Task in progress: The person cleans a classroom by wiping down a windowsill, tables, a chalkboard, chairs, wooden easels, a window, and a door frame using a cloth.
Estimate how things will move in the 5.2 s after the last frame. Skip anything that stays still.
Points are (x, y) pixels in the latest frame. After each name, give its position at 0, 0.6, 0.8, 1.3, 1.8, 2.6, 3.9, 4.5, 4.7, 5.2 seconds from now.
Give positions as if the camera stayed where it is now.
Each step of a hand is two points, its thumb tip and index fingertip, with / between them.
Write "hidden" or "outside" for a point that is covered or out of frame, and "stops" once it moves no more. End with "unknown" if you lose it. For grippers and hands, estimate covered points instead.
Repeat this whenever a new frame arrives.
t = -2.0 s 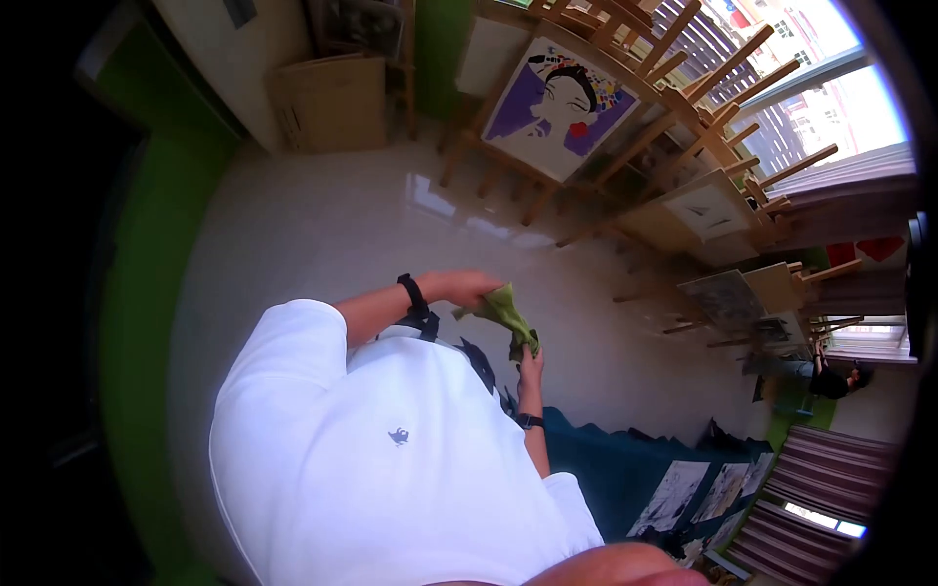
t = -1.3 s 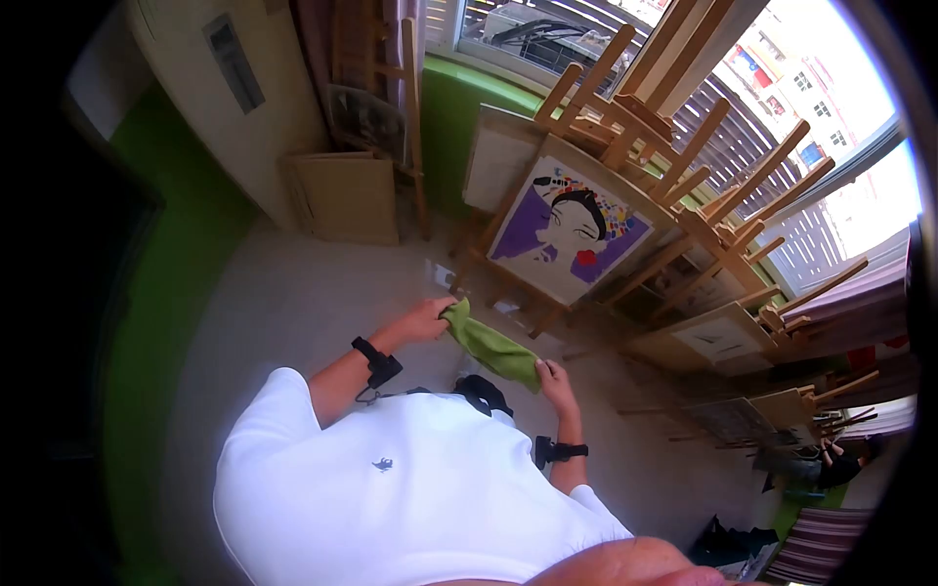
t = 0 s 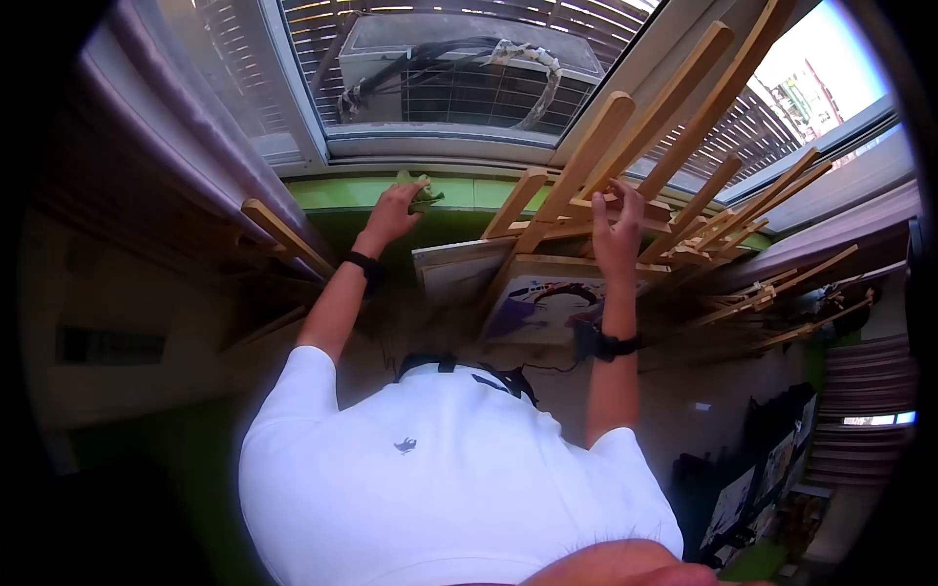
green cleaning cloth: (418, 190) (395, 188) (366, 195) (449, 201) (347, 189) (370, 184) (434, 3) outside outside (569, 48)
left hand: (421, 211)/(428, 181) (403, 209)/(398, 182) (375, 208)/(363, 184) (453, 216)/(454, 194) (359, 199)/(342, 187) (377, 192)/(358, 191) (436, 34)/outside outside unknown
right hand: (604, 194)/(612, 186) (555, 160)/(595, 158) stops

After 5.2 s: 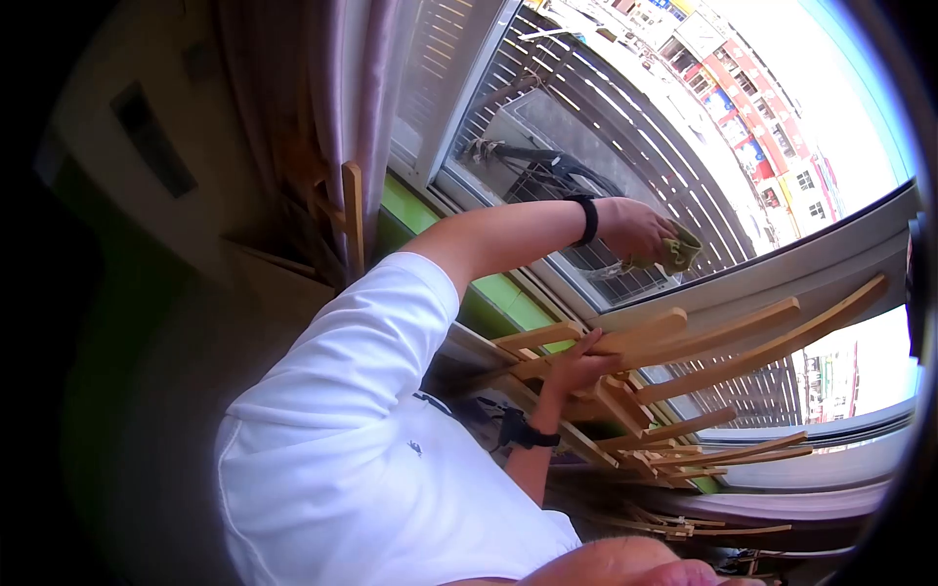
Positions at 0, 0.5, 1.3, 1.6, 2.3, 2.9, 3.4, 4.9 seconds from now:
green cleaning cloth: (671, 249) (564, 48) (547, 89) (504, 142) (517, 114) (553, 67) (743, 198) (655, 195)
left hand: (645, 256)/(667, 260) (566, 67)/(558, 21) (571, 114)/(528, 72) (536, 161)/(508, 133) (543, 112)/(491, 106) (565, 91)/(556, 50) (721, 213)/(756, 234) (626, 222)/(659, 209)

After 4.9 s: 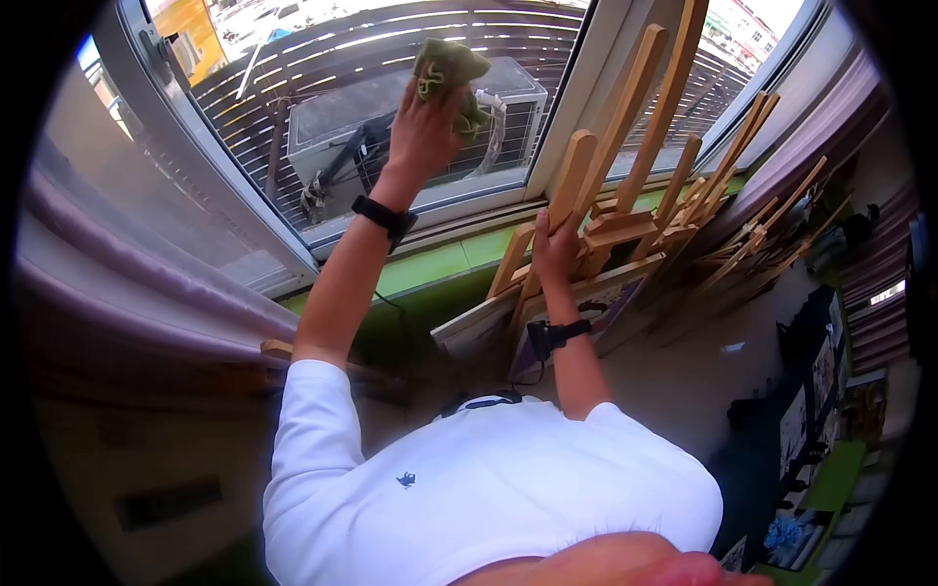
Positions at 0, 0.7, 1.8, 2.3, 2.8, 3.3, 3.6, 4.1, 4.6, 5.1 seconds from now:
green cleaning cloth: (451, 81) (614, 278) (731, 417) (740, 347) (774, 248) (760, 235) (783, 241) (755, 244) (769, 245) (768, 246)
left hand: (458, 124)/(468, 86) (589, 296)/(601, 257) (744, 402)/(730, 398) (731, 360)/(727, 358) (755, 257)/(754, 241) (745, 251)/(745, 245) stops
right hand: (542, 211)/(560, 215) (570, 307)/(594, 271) (724, 413)/(725, 398) (742, 345)/(746, 331) (777, 247)/(781, 237) (760, 234)/(761, 223) (785, 237)/(789, 232) (754, 253)/(754, 241) (769, 244)/(769, 234) (769, 244)/(769, 231)

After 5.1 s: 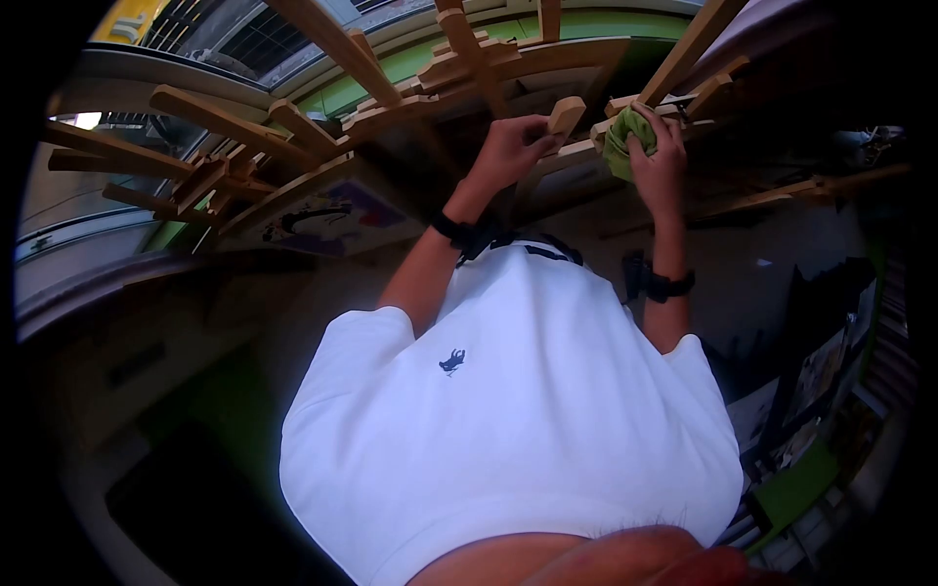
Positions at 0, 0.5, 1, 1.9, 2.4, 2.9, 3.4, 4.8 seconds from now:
green cleaning cloth: (629, 141) (566, 192) (522, 127) (543, 106) (588, 242) (584, 429) (522, 493) (470, 561)
left hand: (556, 142)/(557, 127) (553, 151)/(554, 124) (514, 145)/(506, 93) (544, 132)/(545, 104) (572, 251)/(591, 214) (602, 400)/(604, 391) (540, 494)/(540, 499) (478, 559)/(479, 557)
right hand: (635, 135)/(639, 104) (566, 174)/(573, 144) (558, 153)/(563, 137) (571, 125)/(574, 107) (610, 268)/(611, 246) (583, 445)/(587, 450) (505, 486)/(512, 495) (457, 565)/(457, 565)

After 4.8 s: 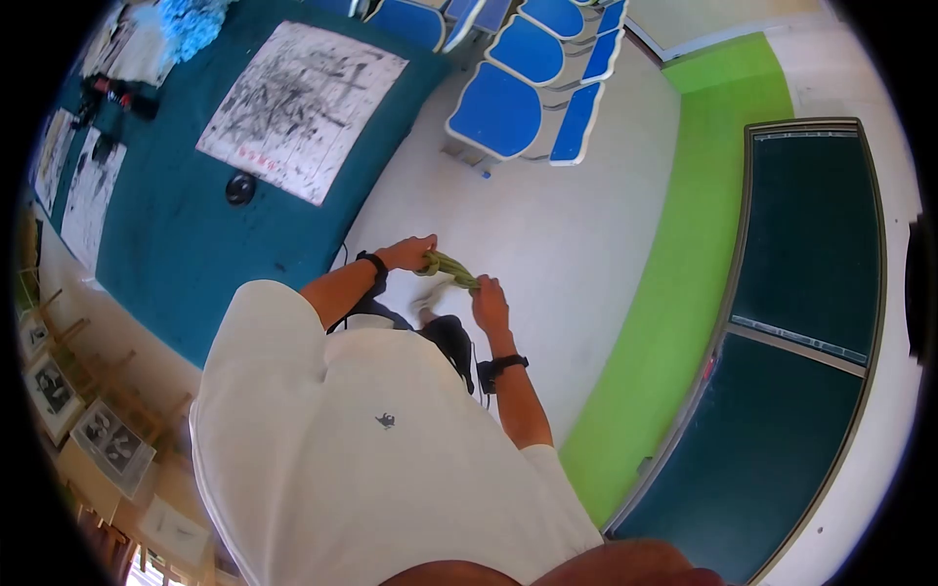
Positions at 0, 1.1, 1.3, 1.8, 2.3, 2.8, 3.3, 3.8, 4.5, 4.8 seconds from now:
green cleaning cloth: (450, 268) (610, 130) (612, 97) (627, 49) (623, 49) (624, 26) (623, 23) (625, 13) outside outside
left hand: (434, 259)/(430, 255) (596, 121)/(587, 106) (596, 97)/(589, 89) (622, 49)/(615, 41) (623, 60)/(618, 51) (623, 30)/(619, 24) (622, 27)/(617, 24) (624, 19)/(618, 14) outside outside
right hand: (474, 289)/(478, 281) (632, 143)/(623, 128) (635, 113)/(627, 96) (639, 61)/(631, 47) (634, 54)/(626, 41) (632, 27)/(626, 24) (629, 23)/(628, 23) (629, 8)/(627, 8) outside outside

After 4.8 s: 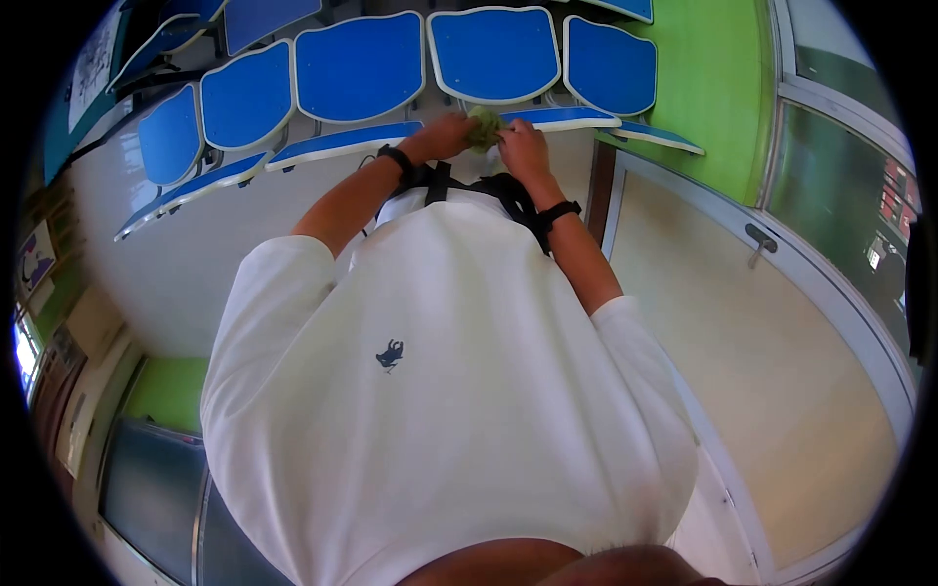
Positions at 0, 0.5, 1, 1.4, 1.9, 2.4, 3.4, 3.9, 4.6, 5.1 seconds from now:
green cleaning cloth: (484, 127) (617, 120) (635, 125) (632, 126) (640, 127) (629, 127) (646, 132) (636, 121) (789, 240) (817, 273)
beige door with white frame and metal handle: (756, 363) (756, 363) (768, 352) (777, 361) (761, 369) (733, 391) (679, 417) (679, 417) hidden hidden
left hand: (472, 143)/(477, 124) (607, 132)/(610, 113) (638, 134)/(642, 127) (627, 135)/(632, 125) (633, 137)/(639, 131) (624, 134)/(627, 129) (637, 145)/(642, 139) (652, 139)/(647, 137) (804, 248)/(801, 245) (852, 309)/(865, 304)
right hand: (500, 142)/(500, 136) (661, 166)/(662, 153) (760, 249)/(758, 257) (755, 247)/(743, 243) (728, 266)/(718, 267) (661, 222)/(670, 214) (624, 269)/(624, 270) (696, 222)/(691, 219) (777, 232)/(785, 224) (836, 271)/(840, 283)

